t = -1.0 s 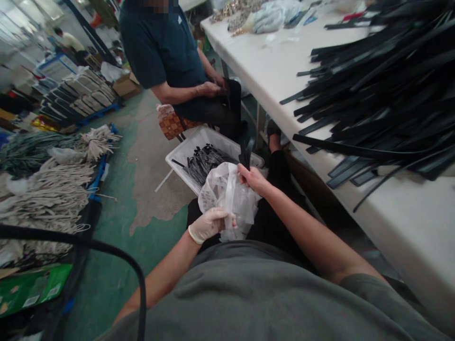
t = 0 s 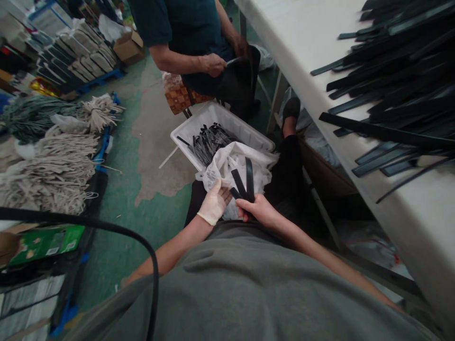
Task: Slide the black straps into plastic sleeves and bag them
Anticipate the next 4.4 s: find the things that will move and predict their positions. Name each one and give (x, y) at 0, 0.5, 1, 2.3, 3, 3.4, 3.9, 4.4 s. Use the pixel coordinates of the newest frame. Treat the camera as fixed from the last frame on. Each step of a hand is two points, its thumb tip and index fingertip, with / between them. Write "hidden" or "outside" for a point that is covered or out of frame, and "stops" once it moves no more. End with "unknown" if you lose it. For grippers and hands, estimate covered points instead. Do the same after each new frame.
black strap: (236, 195) (236, 191) (236, 191) (223, 195) (215, 202) (220, 199) (218, 195) (226, 196)
black strap: (240, 184) (240, 181) (239, 181) (223, 184) (218, 190) (222, 187) (217, 183) (234, 176)
black strap: (250, 176) (251, 173) (249, 171) (229, 168) (216, 173) (224, 169) (219, 169) (233, 159)
clear plastic sleeve: (215, 178) (219, 182) (222, 184) (201, 181) (183, 197) (190, 192) (195, 193) (202, 190)
left hand: (219, 178)/(224, 184) (222, 180)/(225, 185) (222, 185)/(224, 184) (211, 187)/(210, 191) (199, 194)/(201, 197) (208, 193)/(210, 195) (216, 192)/(219, 195) (219, 192)/(224, 195)
right hand: (234, 201)/(240, 213) (235, 196)/(240, 204) (233, 198)/(239, 203) (228, 199)/(235, 204) (221, 202)/(229, 209) (226, 199)/(233, 207) (227, 197)/(233, 204) (233, 190)/(232, 194)

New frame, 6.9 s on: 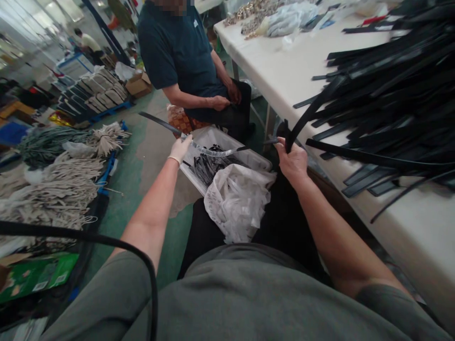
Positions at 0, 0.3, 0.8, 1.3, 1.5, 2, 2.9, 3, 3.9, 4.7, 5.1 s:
black strap: (287, 133) (281, 173) (268, 189) (251, 159) (266, 148) (253, 140) (244, 212) (239, 215) (219, 219) stops
black strap: (310, 111) (294, 150) (273, 183) (255, 156) (270, 137) (259, 136) (246, 206) (241, 204) (220, 204) (219, 206) (216, 202)
clear plastic sleeve: hidden hidden hidden (221, 209) (230, 192) (237, 197) (185, 211) (193, 208) (194, 208) (188, 214) (192, 209)
left hand: (189, 132)/(191, 139) (230, 198)/(226, 198) (219, 193)/(222, 196) (226, 207)/(230, 204) (213, 215)/(215, 214) (233, 251)/(235, 253) (212, 206)/(214, 211) (213, 206)/(216, 210) (204, 209)/(207, 210) (203, 214)/(207, 214) (207, 211)/(212, 210)
right hand: (276, 143)/(276, 140) (270, 180)/(266, 182) (257, 198)/(250, 202) (236, 171)/(235, 177) (250, 159)/(250, 164) (238, 149)/(238, 155) (244, 219)/(245, 229) (238, 225)/(244, 234) (226, 225)/(231, 230) (223, 222)/(227, 228) (223, 219)/(229, 225)

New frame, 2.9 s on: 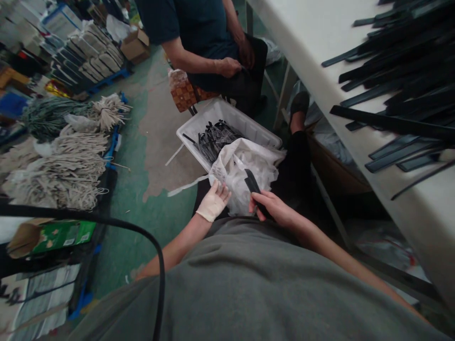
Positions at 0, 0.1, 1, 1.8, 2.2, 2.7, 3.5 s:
black strap: (250, 187) (246, 189) (224, 192) (223, 194) (223, 191) (219, 189) (231, 189)
black strap: (253, 180) (248, 179) (226, 178) (225, 180) (222, 177) (215, 173) (229, 164)
clear plastic sleeve: (191, 185) (199, 181) (199, 182) (194, 187) (198, 182) (201, 182) (207, 183)
left hand: (218, 180)/(220, 185) (219, 181)/(221, 184) (210, 183)/(212, 184) (208, 188)/(212, 188) (212, 185)/(218, 184) (214, 185)/(219, 185) (223, 185)/(228, 188)
right hand: (250, 193)/(251, 203) (244, 198)/(249, 207) (232, 198)/(236, 203) (228, 196)/(233, 201) (229, 192)/(234, 199) (228, 191)/(234, 199) (239, 181)/(238, 188)

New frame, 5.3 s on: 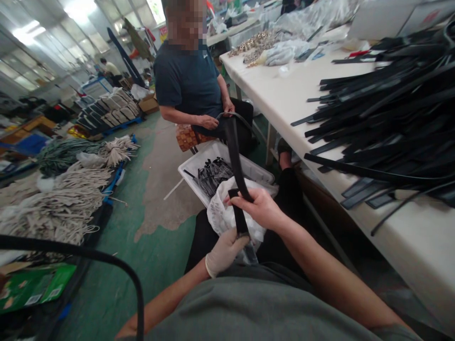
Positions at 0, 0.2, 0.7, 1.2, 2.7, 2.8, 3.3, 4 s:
black strap: (242, 225) (253, 231) (226, 160) hidden hidden hidden hidden hidden
black strap: hidden (255, 156) (279, 127) (283, 192) (245, 197) (243, 184) (244, 185) (229, 210)
clear plastic sleeve: (250, 254) (252, 245) (230, 163) hidden hidden hidden hidden hidden
clear plastic sleeve: hidden hidden hidden hidden (235, 207) (232, 205) (234, 216) (218, 202)
white plastic bag of sleeves: (233, 212) (233, 212) (233, 212) (245, 212) (235, 211) stops
left hand: (247, 235)/(251, 237) (231, 225)/(237, 235) (203, 151)/(202, 153) (230, 210)/(228, 212) (231, 213)/(236, 212) (229, 208)/(230, 204) (241, 219)/(241, 222) (217, 197)/(219, 200)

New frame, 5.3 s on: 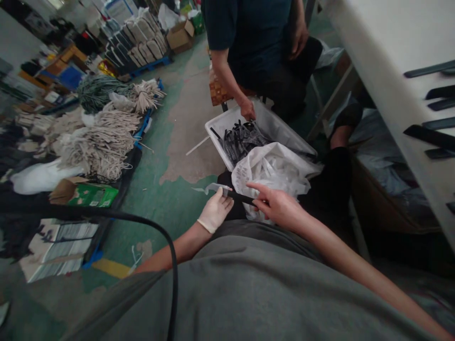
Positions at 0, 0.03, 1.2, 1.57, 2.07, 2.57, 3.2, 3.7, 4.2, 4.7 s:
black strap: (242, 198) (242, 198) (264, 198) (262, 196) (252, 213) (265, 227) (282, 183) (277, 167) hidden hidden
clear plastic sleeve: (212, 188) (213, 187) (221, 183) (228, 182) (242, 207) (261, 226) (274, 214) (261, 162) hidden hidden
white plastic bag of sleeves: (274, 175) (274, 175) (274, 175) (274, 175) (274, 175) (274, 175) (274, 175) (274, 175) (280, 183) (280, 182)
left hand: (225, 188)/(229, 191) (227, 189)/(231, 191) (234, 184)/(238, 186) (251, 188)/(256, 191) (204, 177)/(211, 173) (262, 195)/(268, 196) (285, 197)/(284, 200) (231, 124)/(234, 133) (263, 160)/(259, 164) unknown
right hand: (251, 200)/(241, 185) (252, 200)/(242, 185) (292, 228)/(281, 214) (272, 200)/(262, 201) (303, 204)/(295, 212) (299, 154)/(285, 157) (291, 166)/(275, 170) (366, 146)/(354, 141) (332, 176)/(330, 169) (314, 194)/(307, 190)

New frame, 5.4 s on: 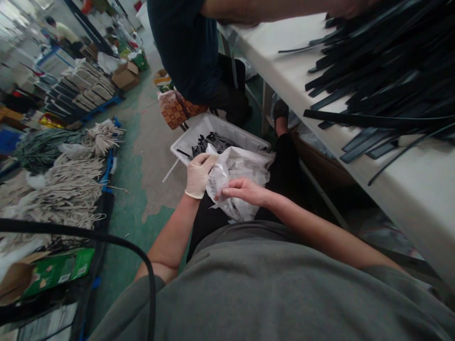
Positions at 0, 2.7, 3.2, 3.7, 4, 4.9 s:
clear plastic sleeve: (218, 169) hidden hidden (220, 183) (215, 187) (222, 190)
small bunch of black straps: hidden (402, 175) (349, 161) (268, 174) (241, 178) (244, 195)
right hand: (221, 192)/(217, 199) (440, 164)/(414, 170) (368, 149)/(349, 150) unknown

